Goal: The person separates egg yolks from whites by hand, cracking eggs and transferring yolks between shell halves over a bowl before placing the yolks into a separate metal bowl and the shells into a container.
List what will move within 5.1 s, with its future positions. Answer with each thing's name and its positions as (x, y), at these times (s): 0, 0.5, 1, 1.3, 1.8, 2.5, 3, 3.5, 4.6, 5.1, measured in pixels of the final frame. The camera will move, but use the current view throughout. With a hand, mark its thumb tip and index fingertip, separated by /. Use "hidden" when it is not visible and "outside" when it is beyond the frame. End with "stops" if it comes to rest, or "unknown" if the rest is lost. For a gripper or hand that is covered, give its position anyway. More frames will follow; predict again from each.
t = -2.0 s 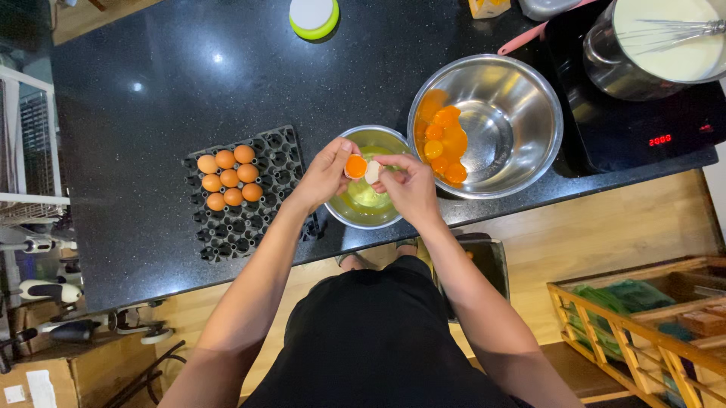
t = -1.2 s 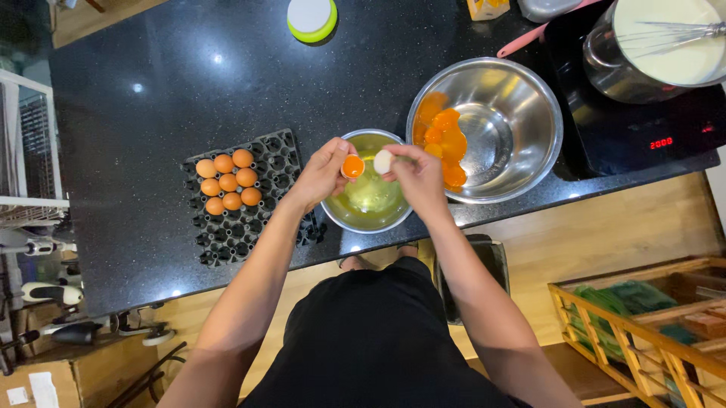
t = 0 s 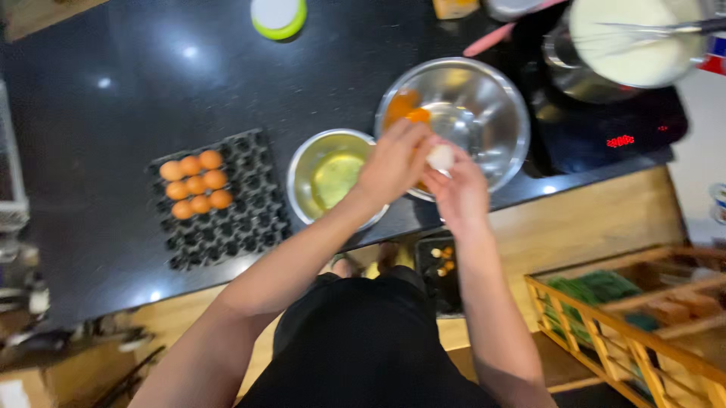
eggshell half: (440, 158) (466, 263) hidden hidden hidden hidden hidden hidden hidden hidden
brown egg: (220, 198) (220, 198) (193, 200) (297, 214) (352, 207) (327, 198) (321, 189) (320, 181) (316, 178) (339, 169)
left hand: (433, 141)/(430, 139) (242, 179)/(241, 168) (191, 215)/(172, 194) (285, 232)/(273, 208) (294, 222)/(285, 205) (308, 213)/(303, 192) (311, 199)/(306, 184) (297, 197)/(296, 180) (280, 196)/(275, 174) (291, 190)/(284, 166)
right hand: (450, 164)/(440, 141) (491, 259)/(488, 258) (375, 210)/(375, 202) (288, 245)/(282, 213) (338, 225)/(328, 205) (317, 214)/(319, 194) (305, 206)/(306, 183) (319, 194)/(316, 171) (331, 182)/(324, 171) (346, 175)/(345, 160)

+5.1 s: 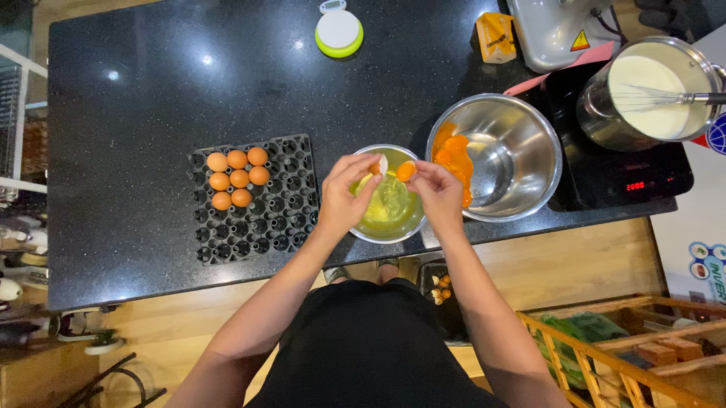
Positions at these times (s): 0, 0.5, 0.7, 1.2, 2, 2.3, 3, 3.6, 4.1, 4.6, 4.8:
brown egg: (404, 171) (390, 167) (388, 169) (381, 170) (400, 172) (394, 179) (439, 165) (418, 171) (473, 234) hidden hidden
brown egg: (259, 176) (259, 176) (259, 176) (259, 176) (259, 176) (259, 176) (259, 176) (259, 176) (259, 176) (261, 169) (332, 191)
left hand: (377, 179)/(378, 156) (374, 182)/(370, 159) (365, 179)/(361, 158) (371, 182)/(368, 160) (368, 182)/(366, 160) (371, 186)/(368, 163) (360, 188)/(357, 167) (388, 178)/(382, 155) (338, 187)/(339, 166) (267, 180)/(261, 156) (338, 203)/(329, 185)
right hand: (416, 176)/(415, 163) (397, 175)/(404, 156) (401, 183)/(408, 164) (389, 185)/(397, 168) (408, 182)/(410, 164) (405, 182)/(401, 172) (454, 166)/(444, 157) (428, 177)/(429, 165) (487, 233)/(470, 223) (487, 244)/(486, 230) (423, 223)/(428, 203)

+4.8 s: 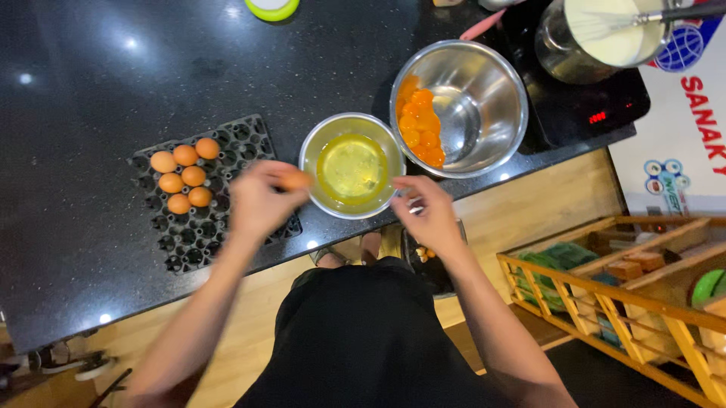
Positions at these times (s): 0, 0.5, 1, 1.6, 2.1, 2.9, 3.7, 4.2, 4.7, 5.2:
brown egg: (294, 180) (384, 188) (347, 179) (349, 174) (354, 173) (355, 163) (356, 161) (356, 157) (359, 158) (373, 158)
left hand: (301, 194)/(288, 175) (339, 193)/(315, 173) (344, 190)/(341, 166) (344, 182)/(341, 163) (343, 178)/(344, 162) (341, 170)/(340, 152) (341, 171)/(340, 147) (337, 169)/(336, 144) (344, 169)/(343, 143) (343, 160)/(352, 134)
right hand: (393, 199)/(395, 178) (385, 200)/(376, 173) (351, 180)/(355, 163) (349, 183)/(351, 161) (361, 177)/(359, 160) (371, 169)/(365, 144) (376, 163)/(369, 142) (377, 162)/(373, 139) (371, 172)/(377, 145) (376, 169)/(386, 146)

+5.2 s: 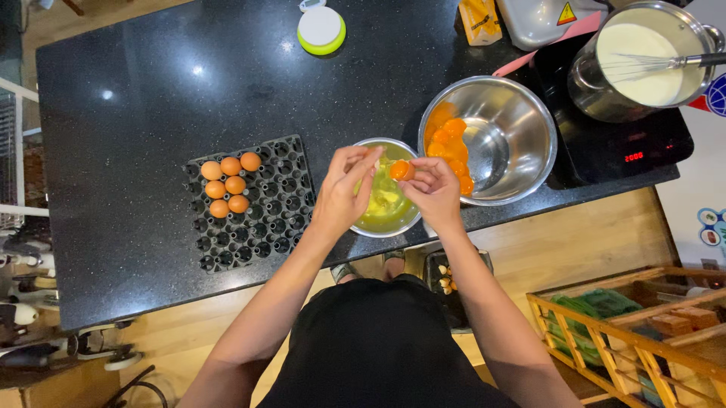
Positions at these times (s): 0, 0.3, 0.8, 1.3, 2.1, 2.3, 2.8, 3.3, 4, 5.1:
brown egg: (399, 170) (401, 172) (386, 167) (384, 170) (384, 171) (393, 169) (421, 161) (401, 153) (457, 244) hidden
brown egg: (251, 161) (251, 161) (251, 161) (251, 161) (251, 161) (251, 161) (251, 161) (251, 161) (244, 154) (395, 199)
left hand: (371, 171)/(382, 148) (368, 165)/(376, 141) (371, 180)/(368, 157) (358, 179)/(356, 155) (365, 181)/(366, 156) (357, 182)/(358, 159) (360, 186)/(359, 165) (351, 177)/(346, 153) (258, 166)/(250, 147) (372, 210)/(362, 197)
right hand: (403, 184)/(414, 163) (403, 185)/(412, 165) (390, 182)/(398, 160) (401, 186)/(406, 162) (386, 187)/(398, 163) (394, 184)/(405, 162) (425, 172)/(434, 155) (402, 165)/(410, 143) (453, 258)/(459, 234) (397, 214)/(396, 189)

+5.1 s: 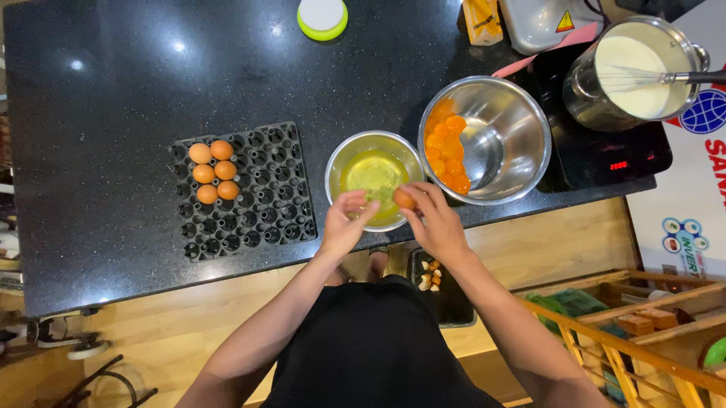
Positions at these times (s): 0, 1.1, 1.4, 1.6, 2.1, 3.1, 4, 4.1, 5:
brown egg: (405, 198) (379, 187) (378, 188) (379, 188) (377, 181) (387, 167) (382, 169) (384, 169) (392, 169)
left hand: (375, 208)/(364, 195) (375, 195)/(369, 178) (374, 194)/(367, 179) (373, 192)/(365, 180) (362, 187)/(364, 174) (365, 182)/(362, 162) (372, 181)/(370, 157) (372, 179)/(372, 154) (370, 173)/(374, 168)
right hand: (404, 214)/(405, 189) (380, 196)/(381, 175) (376, 198)/(380, 177) (377, 198)/(379, 177) (386, 187)/(383, 167) (426, 166)/(420, 147) (400, 174)/(392, 157) (401, 173)/(395, 156) (411, 166)/(406, 150)

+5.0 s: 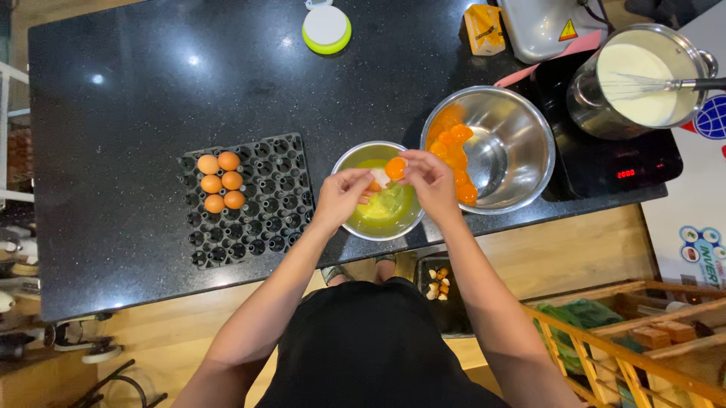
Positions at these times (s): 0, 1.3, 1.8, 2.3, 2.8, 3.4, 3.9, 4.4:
brown egg: (388, 173) (376, 190) (385, 187) (427, 161) (450, 159) (387, 182) (458, 230) hidden
left hand: (367, 178)/(372, 173) (369, 179)/(362, 182) (373, 177)/(360, 179) (375, 184)/(362, 185) (369, 177)/(367, 185) (385, 175)/(374, 169) (305, 169)/(301, 166) (235, 202)/(228, 186)
right hand: (407, 171)/(401, 155) (389, 186)/(381, 176) (401, 181)/(390, 171) (441, 158)/(430, 147) (451, 153)/(451, 148) (399, 183)/(387, 171) (470, 231)/(455, 221) (492, 259)/(490, 253)

